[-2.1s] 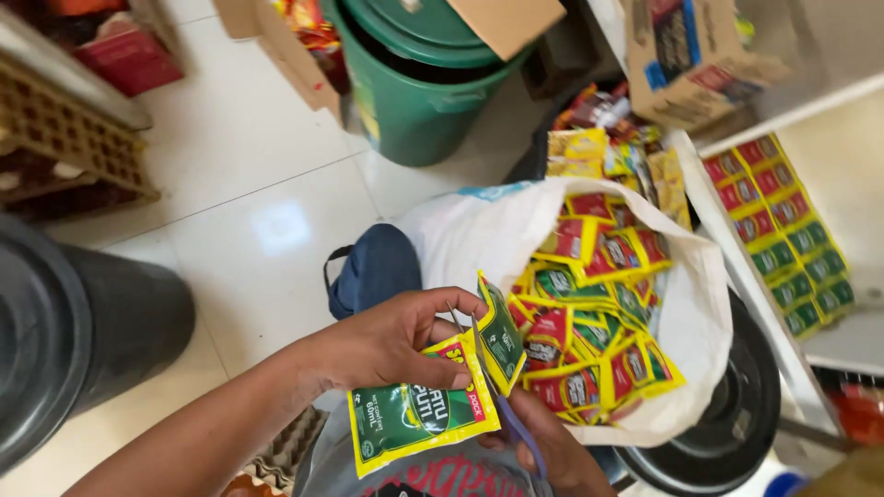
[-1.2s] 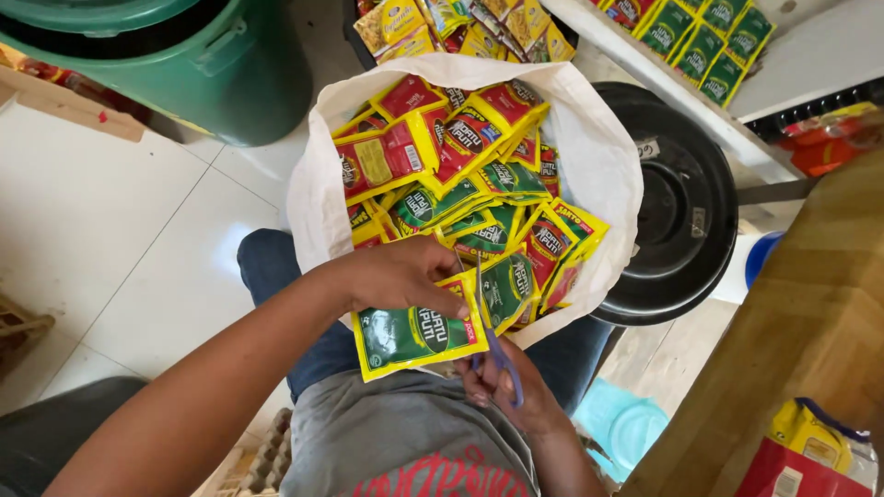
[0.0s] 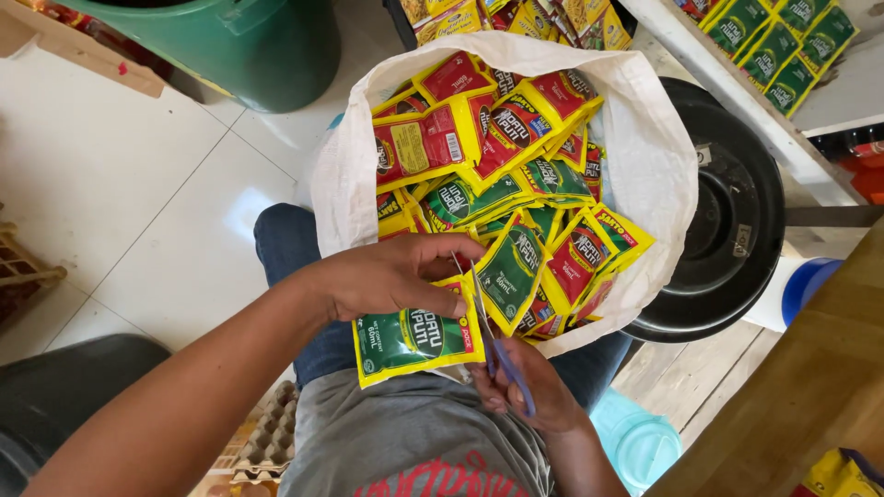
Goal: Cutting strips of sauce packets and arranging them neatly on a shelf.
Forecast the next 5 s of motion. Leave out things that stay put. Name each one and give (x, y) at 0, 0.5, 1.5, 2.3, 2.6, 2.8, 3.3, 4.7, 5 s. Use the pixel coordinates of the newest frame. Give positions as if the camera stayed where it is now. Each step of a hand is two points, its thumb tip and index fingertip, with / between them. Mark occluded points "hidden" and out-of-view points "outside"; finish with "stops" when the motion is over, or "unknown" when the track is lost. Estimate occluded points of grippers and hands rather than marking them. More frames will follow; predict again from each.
purple-handled scissors: (493, 342) (489, 338) (482, 332) (474, 328) (472, 324) (471, 324) (467, 324) (479, 224) (560, 209)
green Datu Puti packet: (417, 334) (413, 336) (417, 341) (409, 340) (407, 339) (405, 340) (402, 341) (557, 363) (628, 273)
green Datu Puti packet: (511, 271) (502, 270) (494, 271) (487, 264) (487, 261) (486, 261) (485, 265) hidden hidden
left hand: (456, 314)/(492, 275) (447, 320)/(487, 259) (448, 320)/(485, 254) (438, 321)/(476, 251) (436, 320)/(474, 252) (434, 323)/(474, 254) (430, 323)/(470, 254) (549, 338)/(559, 323) (640, 242)/(645, 220)
right hand: (514, 386)/(472, 359) (513, 378)/(493, 363) (494, 368)/(468, 343) (488, 365)/(475, 347) (490, 364)/(485, 356) (489, 359)/(482, 355) (486, 360)/(466, 342) (483, 244)/(503, 218) (601, 287)/(623, 255)

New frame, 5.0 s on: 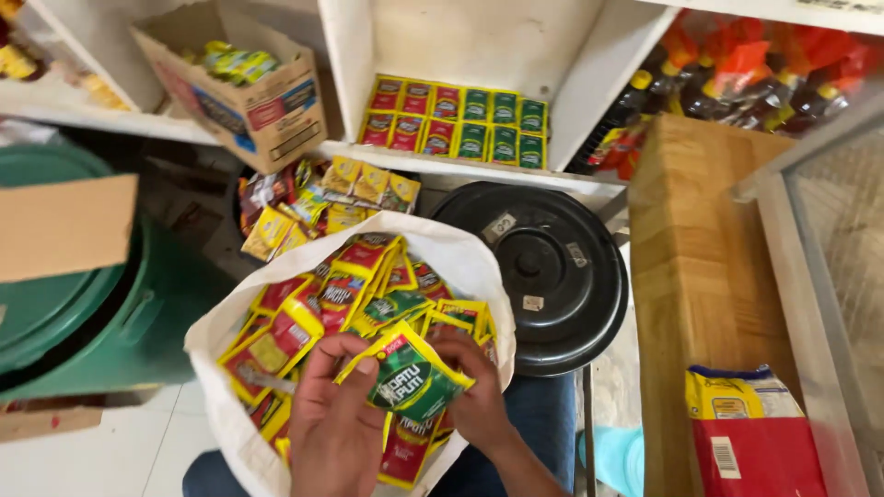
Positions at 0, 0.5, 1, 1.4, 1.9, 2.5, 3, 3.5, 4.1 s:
green Datu Puti packet: (406, 378) (528, 281) (552, 174) (545, 105) (539, 103) (532, 114) (531, 116) (549, 120) (549, 120)
left hand: (369, 366)/(366, 348) (523, 262)/(521, 219) (548, 148)/(549, 142) (537, 89)/(534, 81) (525, 101)/(534, 86) (518, 105)/(526, 90) (512, 114)/(506, 100) (495, 92)/(482, 77) (291, 252)/(282, 218)
right hand: (437, 385)/(431, 353) (561, 269)/(563, 256) (583, 155)/(588, 144) (557, 103)/(563, 84) (535, 118)/(544, 92) (525, 120)/(532, 98) (520, 107)/(529, 98) (526, 108)/(530, 92) (494, 226)/(489, 219)

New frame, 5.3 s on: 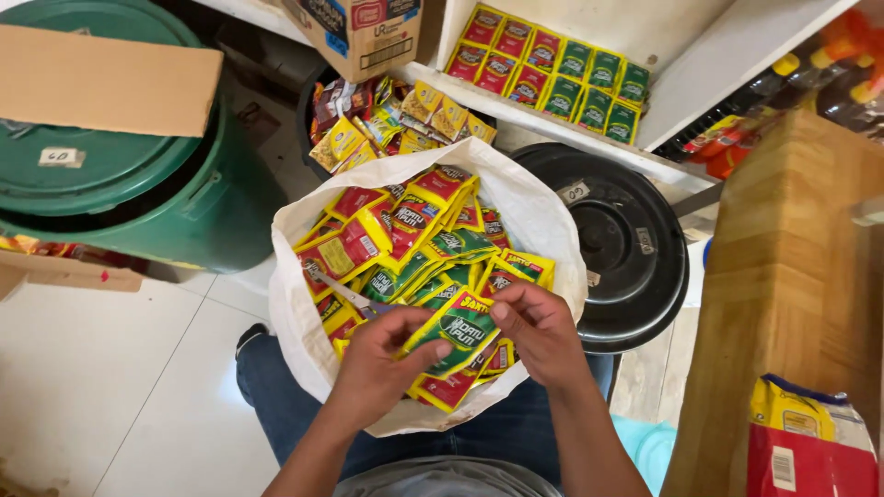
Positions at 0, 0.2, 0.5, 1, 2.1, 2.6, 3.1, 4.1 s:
green Datu Puti packet: (454, 335) (446, 340) (521, 351) (640, 258) (714, 36) (673, 60) (663, 67) (658, 68)
left hand: (444, 352)/(439, 326) (435, 345)/(423, 323) (517, 362)/(514, 338) (600, 276)/(599, 260) (673, 57)/(677, 50) (634, 86)/(649, 76) (632, 90)/(640, 89) (613, 85)/(615, 71)
right hand: (499, 312)/(497, 310) (508, 352)/(510, 346) (538, 368)/(538, 337) (642, 281)/(649, 272) (712, 71)/(720, 53) (651, 105)/(668, 79) (639, 108)/(643, 85) (636, 95)/(640, 77)

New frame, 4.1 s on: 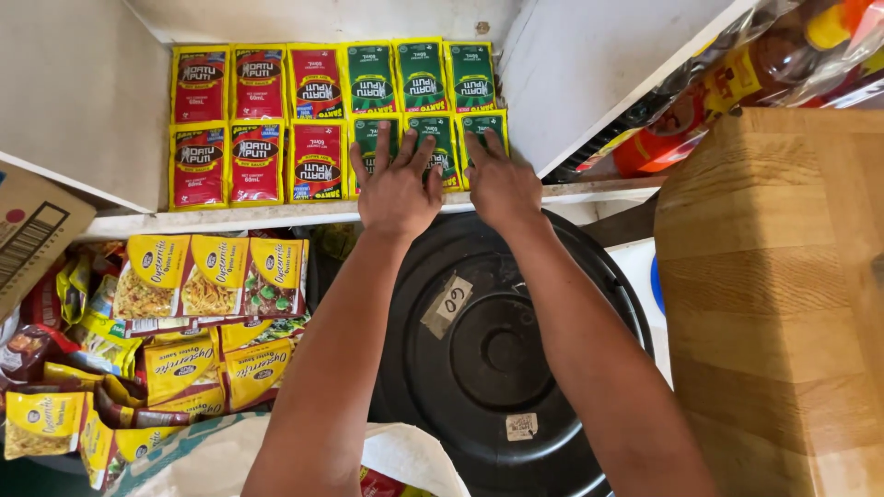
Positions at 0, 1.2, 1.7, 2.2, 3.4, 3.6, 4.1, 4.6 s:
green Datu Puti packet: (483, 144) (481, 205) stops
right hand: (473, 168)/(467, 134) outside outside outside outside outside outside outside

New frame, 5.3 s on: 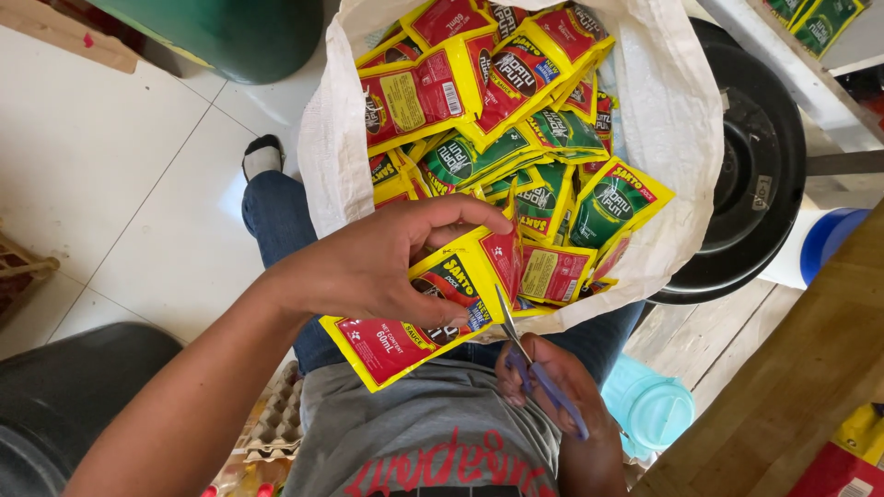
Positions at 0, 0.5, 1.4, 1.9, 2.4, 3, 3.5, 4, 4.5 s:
purple-handled scissors: (521, 351) (516, 350) (510, 355) (504, 350) (502, 347) (498, 343) (491, 344) (487, 345) (484, 348)
red Datu Puti packet: (412, 312) (409, 314) (400, 307) (399, 312) (403, 319) (404, 325) (397, 325) (394, 329) (390, 331)
red Datu Puti packet: (504, 255) (499, 258) (488, 252) (487, 257) (492, 263) (491, 267) (485, 268) stops
left hand: (447, 324)/(503, 235) (446, 325)/(500, 233) (433, 317)/(486, 232) (434, 321)/(487, 237) (437, 329)/(492, 246) (439, 334)/(490, 251) (432, 336)/(484, 254) (430, 341)/(480, 260) (425, 342)/(478, 254)
right hand: (560, 412)/(518, 374) (555, 413)/(513, 376) (521, 402)/(520, 387) (524, 393)/(513, 384) (535, 409)/(505, 378) (526, 404)/(495, 375) (516, 404)/(491, 378) (513, 397)/(489, 378) (502, 395)/(488, 382)

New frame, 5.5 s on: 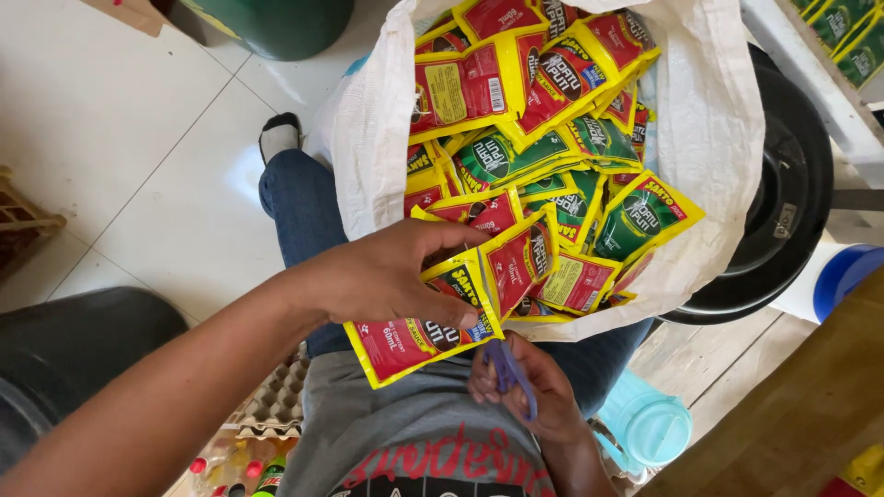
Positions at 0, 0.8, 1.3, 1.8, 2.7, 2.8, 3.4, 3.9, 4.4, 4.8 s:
purple-handled scissors: (497, 348) (487, 340) (485, 338) (484, 329) (479, 323) (479, 324) (575, 205) (581, 171) (585, 139) hidden
red Datu Puti packet: (421, 323) (411, 321) (411, 314) (411, 317) (407, 320) (407, 322) (476, 319) (555, 331) (615, 262) (744, 186)
red Datu Puti packet: (521, 262) (518, 267) (523, 267) (523, 266) (523, 266) (524, 268) (502, 282) stops
left hand: (465, 324)/(495, 264) (451, 329)/(492, 253) (451, 291)/(462, 245) (450, 296)/(463, 244) (444, 300)/(465, 240) (445, 302)/(465, 241) (473, 314)/(484, 310) (511, 315)/(591, 275) (571, 205)/(590, 184) (701, 143)/(709, 106)
right hand: (512, 388)/(493, 374) (497, 381)/(466, 347) (495, 379)/(471, 350) (500, 364)/(465, 333) (494, 363)/(459, 333) (488, 364)/(463, 345) (550, 255)/(577, 240) (567, 216)/(597, 215) (558, 258)/(595, 209) (731, 246)/(719, 213)

